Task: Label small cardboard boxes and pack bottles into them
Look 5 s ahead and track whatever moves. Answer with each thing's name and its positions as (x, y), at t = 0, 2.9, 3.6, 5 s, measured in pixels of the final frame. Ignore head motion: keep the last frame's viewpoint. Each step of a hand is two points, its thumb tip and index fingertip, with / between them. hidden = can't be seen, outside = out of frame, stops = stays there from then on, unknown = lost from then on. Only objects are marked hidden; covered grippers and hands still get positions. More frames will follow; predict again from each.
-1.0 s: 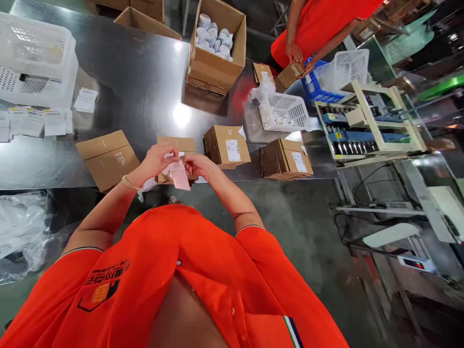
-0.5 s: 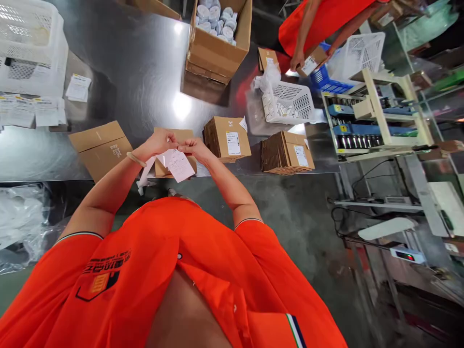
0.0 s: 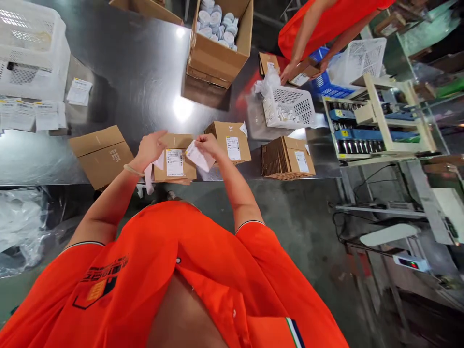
white label sheet: (199, 156) (196, 141) stops
bunch of white label backing paper: (149, 174) (19, 206) (58, 206) (73, 212)
flat brown cardboard piece: (103, 156) (103, 156) (90, 147) outside
left hand: (167, 147)/(167, 136) outside (13, 221)/outside outside
right hand: (191, 144)/(194, 147) (34, 187)/(32, 179) (93, 133)/(103, 126) outside

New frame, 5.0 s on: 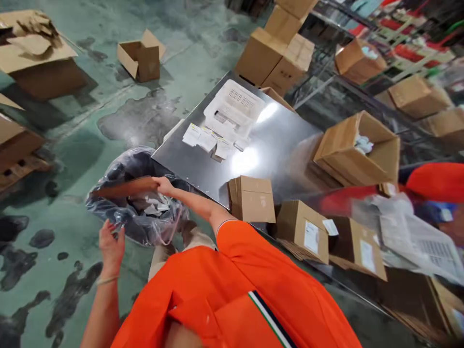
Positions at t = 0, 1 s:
left hand: (125, 230)/(112, 217) (216, 188)/(213, 183)
right hand: (154, 186)/(151, 188) (260, 184)/(251, 178)

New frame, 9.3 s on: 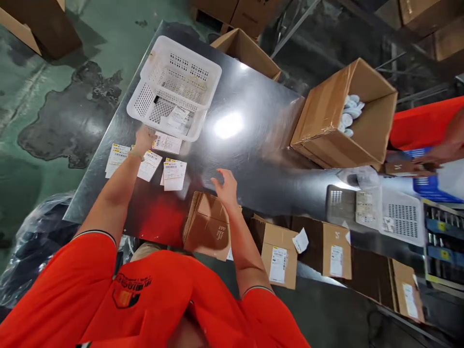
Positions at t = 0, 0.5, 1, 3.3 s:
stack of white and yellow labels: (149, 165) (148, 163) (140, 160) hidden
right hand: (212, 177)/(213, 171) (216, 196)/(217, 190) (216, 200)/(217, 195) (209, 201)/(209, 199)

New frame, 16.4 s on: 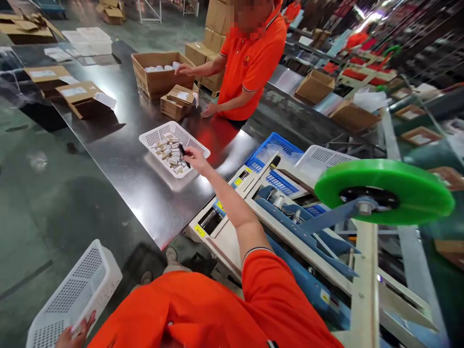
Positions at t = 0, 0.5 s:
black pen: (184, 155) (109, 216)
right hand: (182, 157)/(182, 152) (107, 215)/(119, 202)

